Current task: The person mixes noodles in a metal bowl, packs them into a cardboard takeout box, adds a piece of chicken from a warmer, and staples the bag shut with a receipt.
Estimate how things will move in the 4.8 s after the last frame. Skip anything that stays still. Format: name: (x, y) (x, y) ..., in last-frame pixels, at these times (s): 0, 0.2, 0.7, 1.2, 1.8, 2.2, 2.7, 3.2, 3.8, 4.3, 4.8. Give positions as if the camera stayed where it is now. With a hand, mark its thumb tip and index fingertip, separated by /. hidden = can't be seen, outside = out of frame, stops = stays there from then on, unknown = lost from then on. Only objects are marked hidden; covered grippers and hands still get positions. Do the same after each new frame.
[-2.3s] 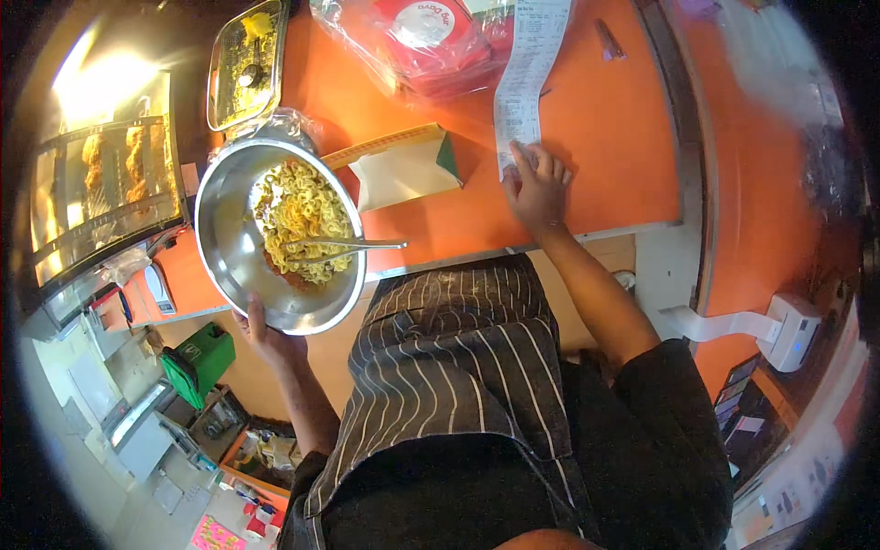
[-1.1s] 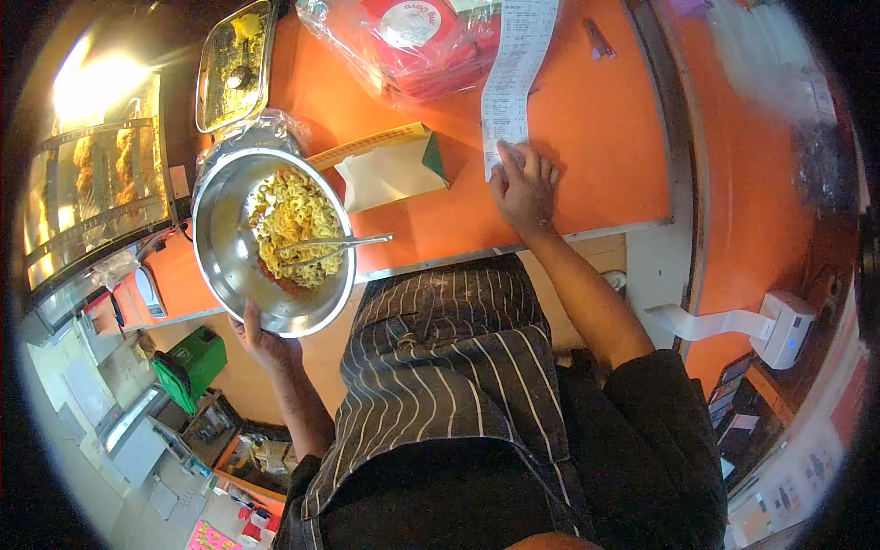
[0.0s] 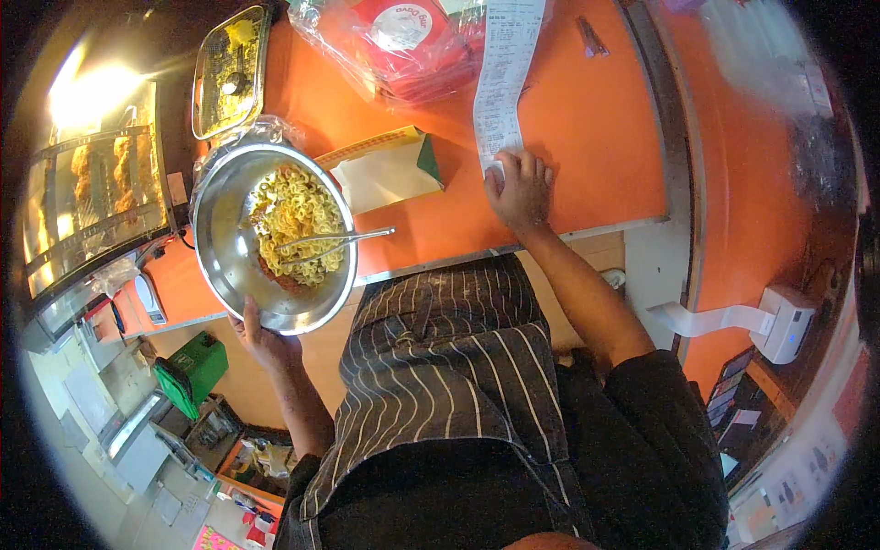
metal mixing bowl: (274, 238) (274, 238) (272, 236) (274, 235) (274, 236) (274, 236) (275, 239) (273, 245) (269, 254) (252, 285) (248, 299)
metal tongs: (335, 241) (335, 241) (335, 241) (335, 241) (335, 241) (335, 241) (335, 241) (335, 241) (335, 241) (277, 280) (263, 275)
yellow noodles: (297, 224) (297, 224) (297, 224) (297, 224) (297, 224) (297, 224) (297, 224) (297, 224) (297, 224) (269, 262) (264, 289)
left hand: (249, 300)/(241, 283) (250, 300)/(242, 283) (249, 299)/(240, 279) (250, 298)/(240, 279) (248, 298)/(240, 282) (248, 299)/(240, 281) (250, 302)/(239, 284) (249, 306)/(240, 291) (245, 315)/(238, 300) (233, 342)/(227, 326) (229, 352)/(221, 338)
right hand: (492, 176)/(501, 156) (492, 176)/(501, 156) (492, 174)/(502, 156) (493, 175)/(502, 157) (492, 174)/(501, 156) (492, 174)/(501, 156) (494, 172)/(504, 155) (493, 172)/(501, 157) (330, 281)/(339, 226) (298, 334)/(294, 308) (285, 350)/(285, 335)

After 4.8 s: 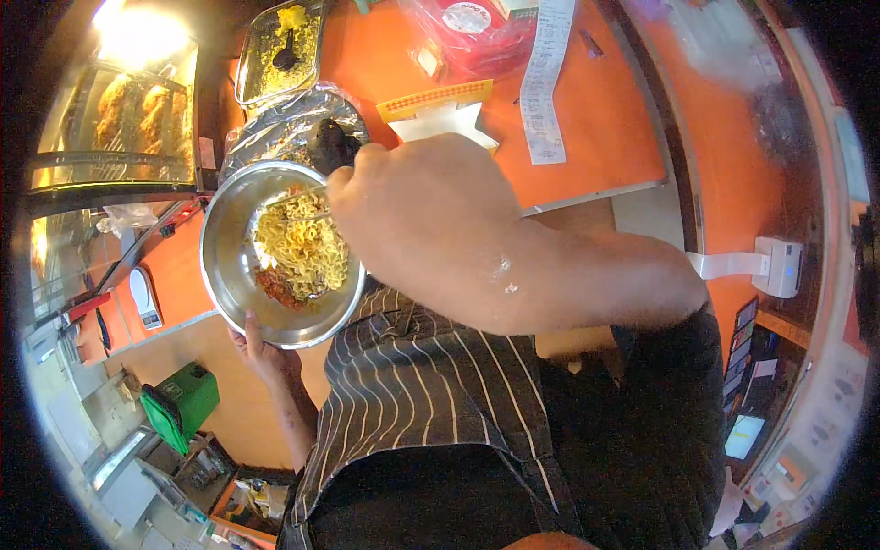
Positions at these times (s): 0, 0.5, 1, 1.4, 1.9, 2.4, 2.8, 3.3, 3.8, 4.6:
metal mixing bowl: (282, 253) (301, 229) (266, 252) (242, 269) (224, 288) (230, 285) (235, 285) (232, 285) (234, 293) (241, 285)
metal tongs: (316, 209) (390, 230) (409, 173) (358, 186) (354, 194) (318, 167) (278, 116) (348, 185) (330, 183) (344, 168)
yellow noodles: (301, 245) (333, 214) (326, 206) (307, 204) (293, 216) (276, 248) (284, 240) (288, 244) (291, 256) (299, 240)
left hand: (251, 313)/(242, 298) (259, 288)/(252, 278) (245, 289)/(246, 279) (229, 299)/(233, 293) (216, 316)/(222, 310) (219, 313)/(226, 304) (223, 311)/(231, 309) (219, 317)/(222, 302) (221, 318)/(229, 318) (226, 308)/(234, 309)
right hand: (381, 220)/(382, 208) (363, 240)/(377, 226) (323, 244)/(327, 220) (267, 246)/(272, 230) (261, 270)/(261, 249) (224, 283)/(221, 255) (199, 232)/(189, 201) (267, 253)/(268, 230) (262, 274)/(267, 247) (286, 251)/(288, 229)

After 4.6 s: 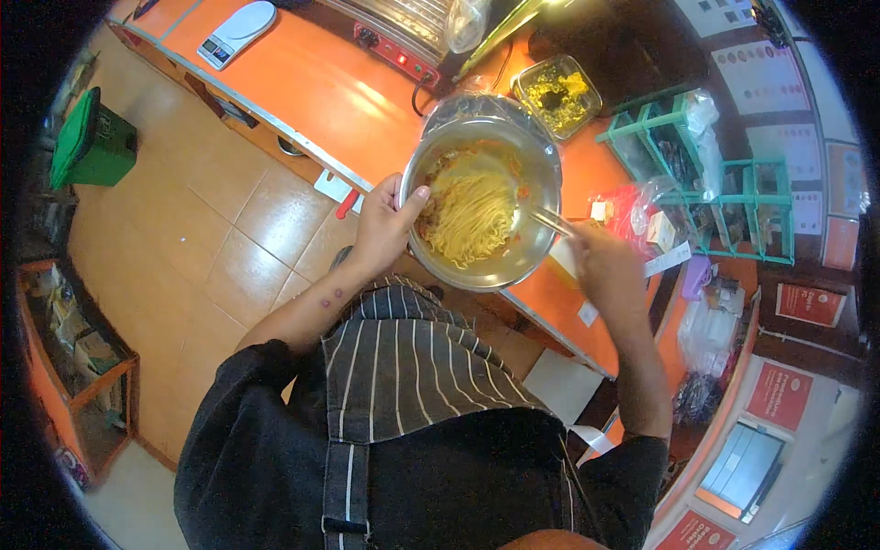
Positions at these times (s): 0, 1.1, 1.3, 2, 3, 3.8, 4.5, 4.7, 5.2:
metal mixing bowl: (480, 203) (481, 196) (477, 183) (471, 188) (533, 218) (346, 168) (367, 101) stops
metal tongs: (553, 223) (531, 187) (539, 233) (501, 244) (548, 268) (367, 73) stops
cardboard takeout box: (562, 260) (562, 260) (562, 260) (562, 260) (562, 260) (562, 260) (562, 260) (621, 269) (609, 289)
yellow noodles: (467, 209) (472, 197) (476, 192) (454, 200) (497, 225) (377, 108) stops
left hand: (426, 187)/(425, 196) (428, 176)/(426, 186) (420, 172)/(418, 179) (415, 176)/(409, 188) (506, 223)/(504, 226) (326, 219)/(315, 215) (341, 142)/(328, 154) (528, 242)/(524, 232) (529, 264)/(541, 258)
right hand: (571, 252)/(573, 241) (552, 220)/(554, 208) (564, 247)/(566, 237) (546, 258)/(544, 250) (609, 300)/(609, 284) (559, 284)/(562, 273) (552, 293)/(562, 294) (561, 283)/(573, 290) (569, 297)/(575, 293)

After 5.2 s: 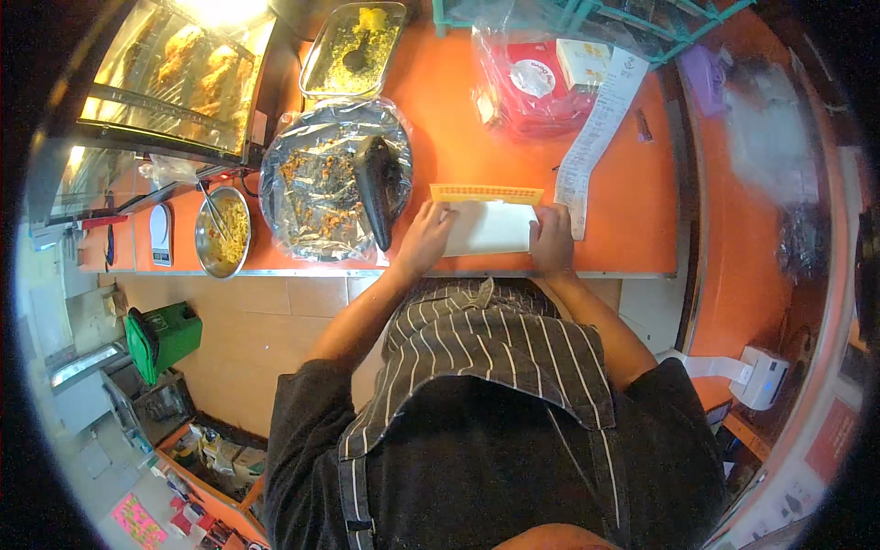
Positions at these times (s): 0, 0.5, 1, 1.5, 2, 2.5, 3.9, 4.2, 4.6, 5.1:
cardboard takeout box: (488, 223) (493, 196) (491, 208) (495, 210) (505, 193) (504, 227) (487, 197) (497, 194) (493, 206) (492, 205)
left hand: (445, 226)/(453, 212) (455, 209)/(443, 181) (471, 198)/(439, 179) (437, 197)/(440, 195) (448, 206)/(435, 182) (436, 231)/(432, 193) (414, 190)/(431, 211) (439, 178)/(447, 196) (472, 214)/(457, 187) (455, 215)/(469, 188)
right hand: (533, 222)/(541, 211) (508, 179)/(540, 163) (523, 201)/(539, 173) (547, 199)/(541, 187) (542, 186)/(543, 175) (545, 206)/(553, 176) (526, 226)/(507, 187) (525, 205)/(502, 179) (510, 219)/(490, 198) (525, 213)/(511, 190)

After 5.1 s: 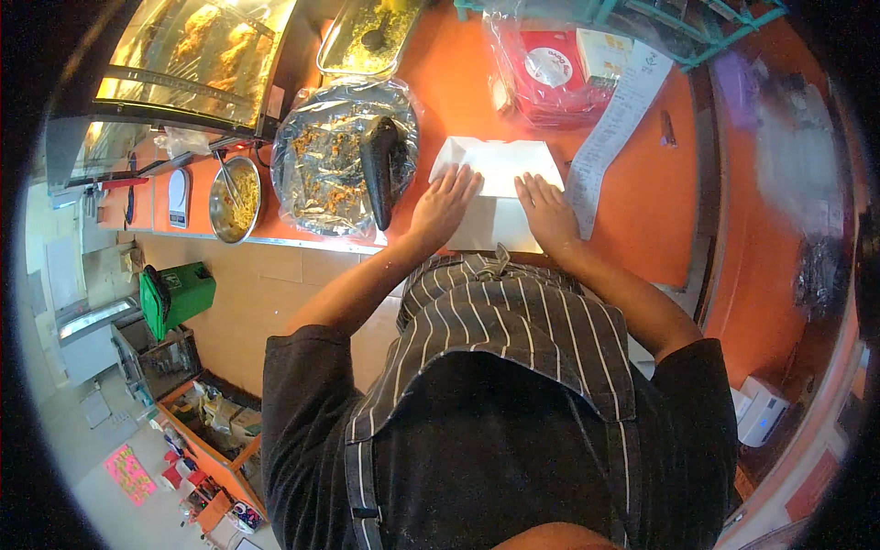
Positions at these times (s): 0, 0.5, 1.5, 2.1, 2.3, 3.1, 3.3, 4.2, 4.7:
metal mixing bowl: (235, 199) (235, 199) (235, 199) (235, 199) (235, 199) (248, 196) (242, 199) (281, 217) (403, 189)
metal tongs: (228, 179) (228, 179) (228, 179) (228, 179) (228, 179) (228, 179) (228, 179) (350, 159) (466, 185)
cardboard takeout box: (496, 194) (491, 180) (493, 180) (516, 184) stops
yellow noodles: (242, 198) (242, 198) (242, 198) (242, 198) (242, 198) (242, 198) (242, 198) (347, 191) (418, 168)
left hand: (461, 200)/(477, 174) (451, 186)/(476, 160) (454, 192)/(462, 167) (245, 248)/(240, 249) (242, 249)/(240, 254) (249, 228)/(249, 225) (249, 229)/(249, 227) (267, 243)/(263, 224) (358, 209)/(358, 194)
right hand: (533, 206)/(520, 180) (532, 186)/(513, 160) (515, 197)/(512, 170) (504, 235)/(497, 219) (507, 242)/(501, 225) (455, 233)/(460, 210) (412, 228)/(414, 207) (311, 154)/(307, 152) (483, 215)/(479, 195)

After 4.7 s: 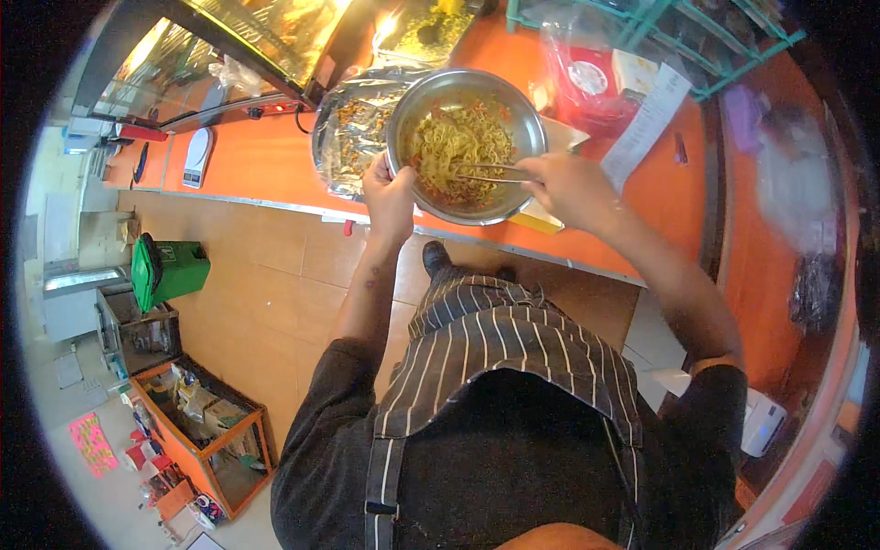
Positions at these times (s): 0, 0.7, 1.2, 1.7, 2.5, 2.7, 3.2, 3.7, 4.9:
metal mixing bowl: (465, 146) (490, 159) (494, 157) (484, 159) (479, 157) (481, 157) (488, 156) (487, 157) (505, 157)
metal tongs: (500, 173) (457, 213) (464, 213) (471, 218) (484, 221) (485, 221) (481, 225) (510, 215) (518, 205)
yellow noodles: (458, 151) (453, 168) (454, 166) (457, 168) (461, 168) (464, 167) (470, 164) (476, 166) (503, 185)
left hand: (408, 168)/(411, 152) (412, 188)/(412, 175) (417, 187)/(417, 183) (413, 192)/(411, 190) (411, 194)/(410, 191) (413, 193)/(413, 189) (426, 193)/(429, 188) (434, 199)/(429, 212) (459, 204)/(456, 212)
right hand: (532, 183)/(527, 167) (528, 233)/(526, 228) (527, 237)/(532, 230) (526, 237)/(533, 231) (534, 239)/(538, 231) (540, 240)/(543, 231) (529, 240)/(529, 225) (549, 242)/(552, 231) (547, 219)/(547, 210)

